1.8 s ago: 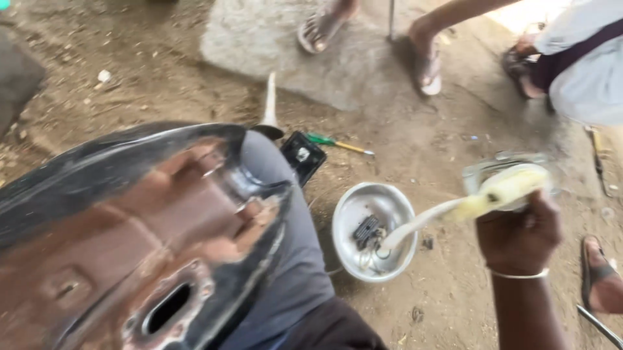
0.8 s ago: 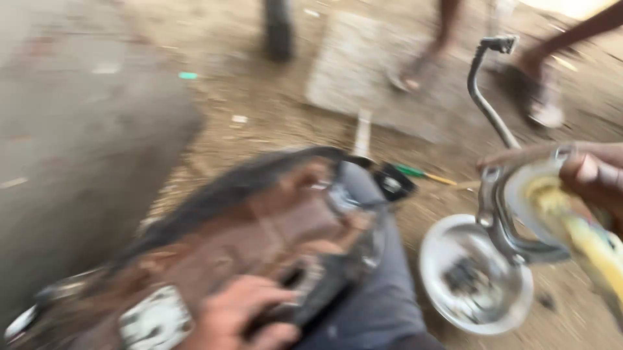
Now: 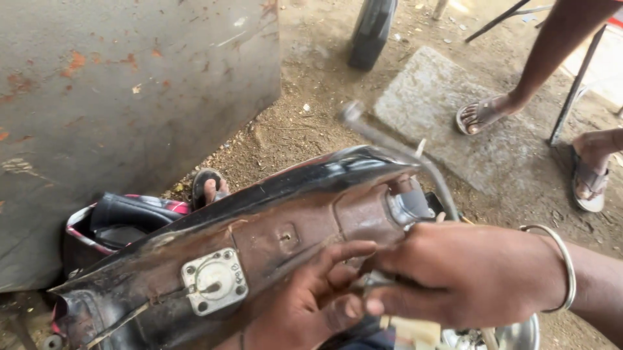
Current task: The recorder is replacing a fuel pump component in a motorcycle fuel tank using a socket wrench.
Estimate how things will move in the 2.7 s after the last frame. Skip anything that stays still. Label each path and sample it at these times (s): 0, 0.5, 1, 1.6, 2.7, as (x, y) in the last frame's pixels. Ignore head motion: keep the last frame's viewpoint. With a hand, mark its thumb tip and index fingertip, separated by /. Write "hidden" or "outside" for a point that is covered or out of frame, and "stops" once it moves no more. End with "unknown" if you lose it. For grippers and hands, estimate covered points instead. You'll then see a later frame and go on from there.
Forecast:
cream fuel pump assembly with metal flange: (409, 321) (387, 325) (394, 323) (409, 318) (448, 270)
left hand: (355, 303)/(368, 245) (348, 298)/(369, 268) (355, 314)/(394, 289) (371, 282)/(400, 276) (375, 227)/(413, 228)
right hand: (373, 303)/(411, 299) (363, 304)/(395, 282) (446, 334)/(426, 310) (464, 312)/(443, 289) (470, 203)/(438, 217)

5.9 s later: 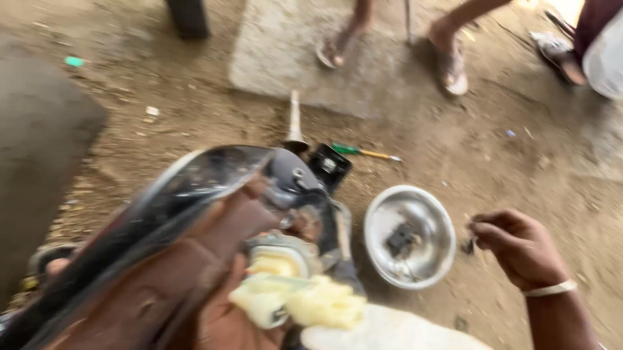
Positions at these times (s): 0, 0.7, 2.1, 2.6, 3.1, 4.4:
cream fuel pump assembly with metal flange: (287, 292) (291, 308) (305, 320) (310, 348) (318, 343) (291, 310)
black rubber gasket ring: hidden (475, 255) hidden hidden (491, 223) hidden
left hand: (241, 299)/(279, 280) (229, 284)/(271, 261) (226, 282)/(280, 263) (219, 310)/(279, 284) (236, 333)/(288, 264) (204, 296)/(268, 260)
right hand: (488, 225)/(481, 217) (498, 239)/(507, 235) unknown

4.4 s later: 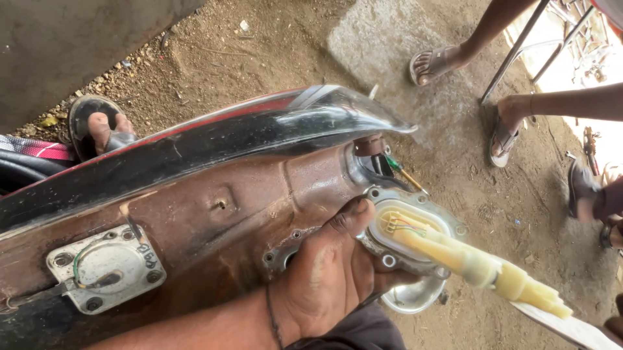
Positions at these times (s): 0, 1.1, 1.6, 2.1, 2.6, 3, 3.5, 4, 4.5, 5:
cream fuel pump assembly with metal flange: (443, 253) (445, 253) (445, 255) (448, 270) (440, 290) (436, 287) (436, 297) (434, 295) (430, 297) (421, 306)
black rubber gasket ring: hidden hidden (567, 325) (489, 300) (448, 287) (432, 290) (415, 269) (415, 267) (413, 268) (413, 273)
left hand: (363, 202)/(410, 203) (360, 198)/(414, 210) (361, 202)/(411, 209) (370, 224)/(407, 207) (380, 246)/(404, 212) (418, 296)/(405, 221) (412, 289)/(406, 224) (387, 251)/(397, 221) (387, 250)/(400, 225) (397, 256)/(404, 241)

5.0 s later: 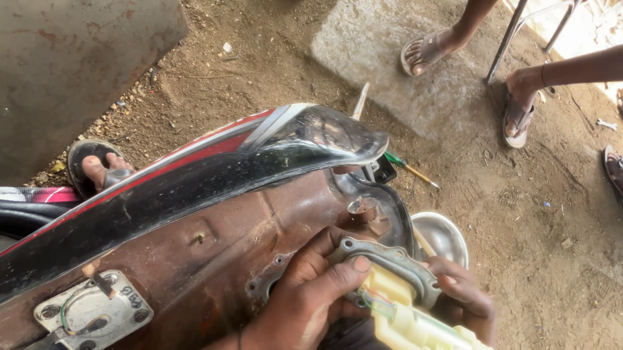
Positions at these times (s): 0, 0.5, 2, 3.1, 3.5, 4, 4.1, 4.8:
cream fuel pump assembly with metal flange: (397, 309) (396, 317) (393, 322) (388, 319) (386, 317) (391, 318) (388, 315) (399, 303)
black rubber gasket ring: (387, 275) (388, 282) (393, 293) (380, 287) (382, 286) (388, 294) (385, 293) (390, 282)
left hand: (361, 261)/(371, 244) (374, 276)/(371, 260) (370, 283)/(391, 278) (368, 287)/(383, 278) (364, 286)/(380, 280) (366, 285)/(381, 280) (368, 286)/(383, 280) (357, 301)/(387, 260)
right hand: (441, 315)/(451, 287) (410, 313)/(454, 290) (463, 316)/(459, 284) (414, 306)/(407, 291) (413, 317)/(400, 290) (433, 298)/(408, 265) (411, 323)/(392, 294) (424, 314)/(400, 290)

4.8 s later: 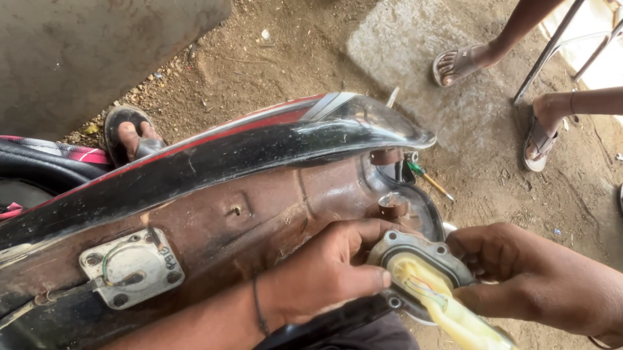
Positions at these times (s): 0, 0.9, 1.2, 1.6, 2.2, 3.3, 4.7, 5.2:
cream fuel pump assembly with metal flange: (428, 292) (428, 307) (428, 306) (429, 308) (433, 303) (448, 258) (453, 246) (451, 240)
black rubber gasket ring: (421, 270) (425, 281) (425, 280) (423, 279) (424, 280) (416, 247) (417, 236) (423, 237)
left hand: (387, 284)/(420, 248) (400, 269)/(424, 264) (412, 265)/(422, 270) (411, 269)/(429, 266) (409, 297)/(436, 238) (410, 272)/(402, 203) (421, 255)/(396, 185) (400, 239)/(408, 194)
right hand: (452, 305)/(426, 281) (455, 315)/(449, 294) (450, 308)/(451, 298) (436, 282)/(429, 275) (441, 277)/(448, 277) (425, 222)/(420, 229) (473, 263)/(465, 219) (478, 264)/(463, 203)

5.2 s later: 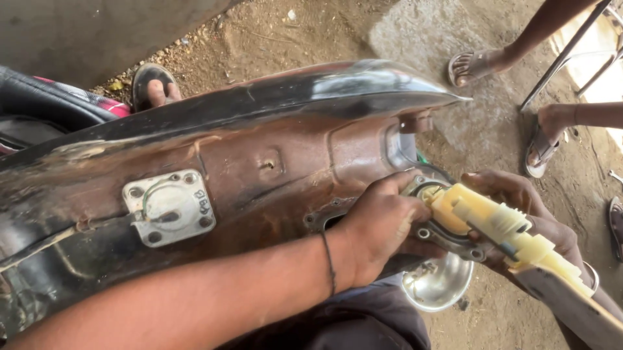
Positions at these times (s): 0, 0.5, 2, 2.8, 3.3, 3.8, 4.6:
cream fuel pump assembly with metal flange: (472, 219) (473, 227) (401, 237) (462, 218) (455, 205) (454, 222) (460, 227)
black and red motorcycle fuel tank: (224, 175) (224, 175) (224, 175) (224, 175) (260, 187) (287, 197) (285, 195)
left hand: (426, 213)/(432, 175) (420, 204)/(441, 183) (417, 207)/(444, 222) unknown
right hand: (495, 243)/(484, 187) (487, 263)/(493, 223) (459, 279)/(479, 208) (519, 264)/(492, 212) (506, 233)/(460, 203) (508, 233)/(456, 211) (515, 220)/(491, 214)

